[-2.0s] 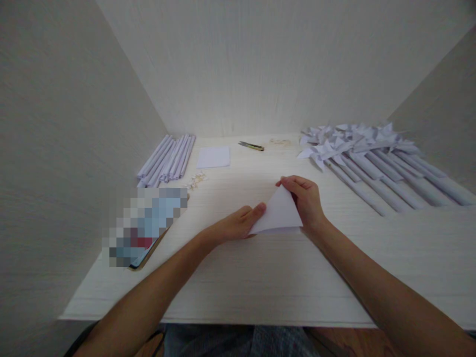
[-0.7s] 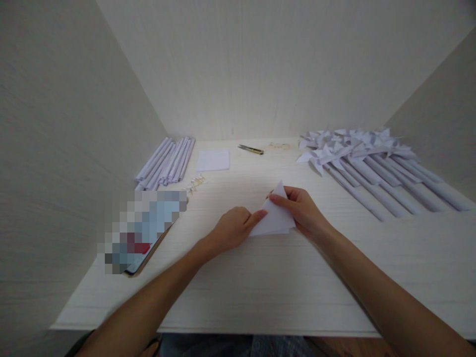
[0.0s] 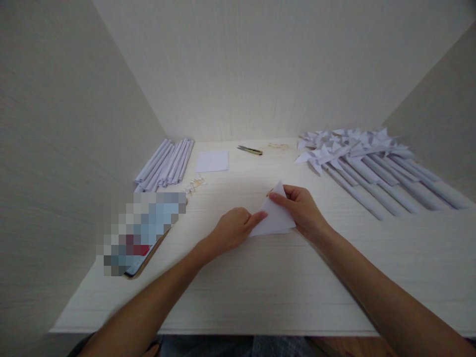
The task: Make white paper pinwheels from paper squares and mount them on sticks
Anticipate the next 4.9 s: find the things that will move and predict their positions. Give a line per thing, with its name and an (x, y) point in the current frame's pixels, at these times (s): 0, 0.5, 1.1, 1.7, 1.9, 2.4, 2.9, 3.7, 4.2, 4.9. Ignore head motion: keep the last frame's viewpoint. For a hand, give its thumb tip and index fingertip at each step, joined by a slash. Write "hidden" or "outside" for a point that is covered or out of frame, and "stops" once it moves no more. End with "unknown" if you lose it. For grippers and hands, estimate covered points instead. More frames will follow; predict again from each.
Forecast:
white paper square: (276, 215) (277, 216) (277, 217) (276, 216) (277, 218) (265, 239) (278, 218) (270, 223) (278, 213) (279, 215)
left hand: (268, 212)/(247, 233) (269, 213)/(246, 234) (270, 215)/(249, 238) (271, 216)/(246, 232) (272, 217)/(246, 232) (271, 208)/(261, 227) (273, 210)/(257, 227) (265, 207)/(258, 219) (264, 209)/(256, 220) (266, 213)/(255, 223)
right hand: (269, 194)/(270, 199) (276, 185)/(275, 191) (279, 184)/(280, 190) (277, 183)/(283, 191) (277, 185)/(282, 193) (269, 196)/(271, 203) (284, 182)/(287, 190) (272, 190)/(277, 196) (273, 189)/(285, 182) (279, 183)/(290, 198)

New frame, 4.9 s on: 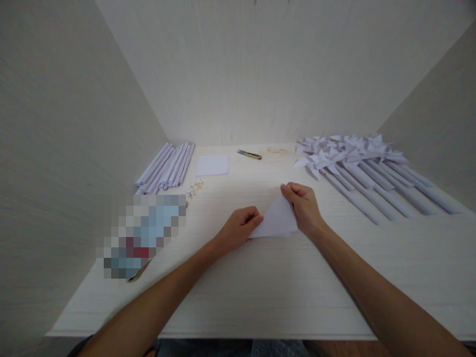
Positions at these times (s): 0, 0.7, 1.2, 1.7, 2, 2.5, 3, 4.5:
white paper square: (277, 219) (284, 216) (276, 219) (279, 215) (281, 212) (268, 196) (296, 180) (248, 192)
left hand: (264, 217)/(254, 226) (267, 218)/(257, 229) (258, 207)/(253, 222) (264, 214)/(252, 229) (265, 214)/(251, 229) (255, 203)/(246, 220) (240, 196)/(237, 213) (237, 189)/(239, 202)
right hand: (277, 187)/(288, 202) (287, 182)/(298, 199) (282, 186)/(294, 202) (286, 183)/(294, 200) (299, 177)/(304, 193) (276, 191)/(274, 199) (298, 181)/(298, 187) (265, 203)/(275, 213)

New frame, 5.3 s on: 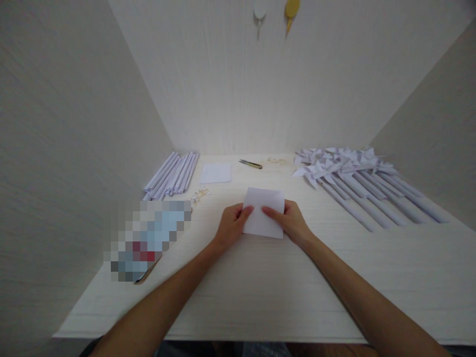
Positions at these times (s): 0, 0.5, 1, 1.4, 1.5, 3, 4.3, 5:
white paper square: (263, 212) (266, 207) (266, 211) (258, 201) (256, 198) (259, 194) (254, 218) (254, 219)
left hand: (253, 206)/(252, 218) (263, 214)/(259, 220) (252, 214)/(251, 196) (244, 208)/(248, 205) (243, 206)/(245, 203) (243, 200)/(241, 205) (240, 194)/(242, 193) (239, 194)/(240, 194)
right hand: (263, 209)/(262, 208) (263, 209)/(266, 216) (266, 214)/(263, 212) (272, 201)/(269, 189) (270, 204)/(268, 191) (272, 201)/(274, 202) (257, 212)/(257, 217) (257, 215)/(257, 218)

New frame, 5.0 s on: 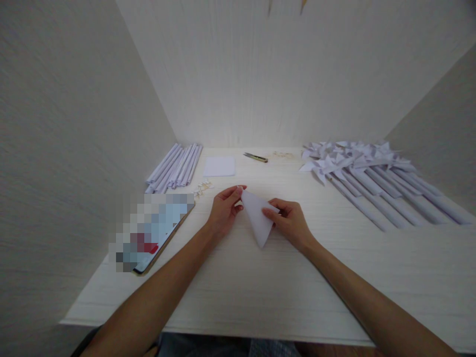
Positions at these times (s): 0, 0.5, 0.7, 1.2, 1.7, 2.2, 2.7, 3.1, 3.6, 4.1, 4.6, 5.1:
white paper square: (259, 215) (258, 216) (258, 216) (260, 217) (278, 224) (280, 221) (251, 205) (249, 206) (259, 204) stops
left hand: (244, 188)/(245, 188) (244, 188)/(244, 188) (244, 187)/(245, 188) (242, 187)/(243, 190) (243, 194)/(244, 194) (243, 193)/(241, 197) (234, 182)/(231, 188) (227, 185)/(224, 191) (243, 187)/(245, 188) (253, 193)/(251, 193) stops
right hand: (262, 210)/(262, 214) (262, 211)/(262, 215) (262, 211)/(263, 216) (262, 210)/(265, 215) (265, 214)/(264, 220) (265, 216)/(263, 215) (268, 200)/(263, 197) (261, 208)/(261, 198) (263, 204)/(263, 201) (270, 199)/(270, 194) (284, 191)/(283, 190) (287, 189)/(283, 189)

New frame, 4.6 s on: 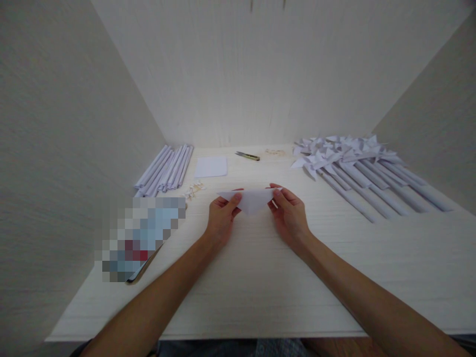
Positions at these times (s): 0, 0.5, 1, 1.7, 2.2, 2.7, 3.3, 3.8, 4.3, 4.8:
right hand: (274, 189)/(273, 187) (277, 187)/(273, 187) (278, 188)/(274, 187) (280, 187)/(276, 186) (279, 186)/(276, 186) (281, 186)/(278, 186) (281, 187)/(280, 189) (279, 186)/(275, 187) (283, 183)/(270, 185) (284, 182)/(269, 187)

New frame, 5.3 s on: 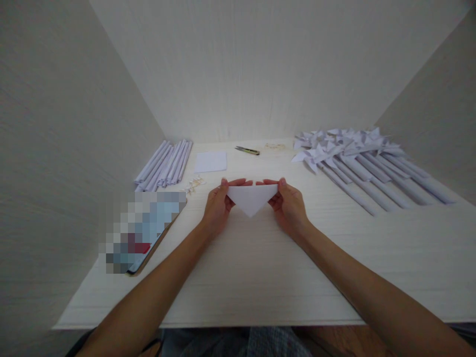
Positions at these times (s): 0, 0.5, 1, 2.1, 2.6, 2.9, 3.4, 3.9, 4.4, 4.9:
white paper square: (251, 198) (252, 199) (255, 199) (251, 202) (265, 213) (262, 226) (276, 208) (280, 201) (252, 200) (251, 219)
left hand: (226, 176)/(245, 181) (228, 177)/(244, 185) (231, 180)/(243, 187) (229, 178)/(236, 185) (256, 203)/(254, 216) (260, 203)/(253, 217) (262, 204)/(252, 219) (243, 189)/(243, 205) (237, 186)/(232, 193) (248, 193)/(240, 204)
right hand: (282, 175)/(267, 184) (282, 176)/(266, 185) (279, 175)/(267, 186) (276, 180)/(271, 189) (272, 181)/(272, 189) (261, 191)/(262, 198) (278, 178)/(279, 186) (292, 172)/(294, 180) (268, 187)/(272, 191) (249, 203)/(256, 212)

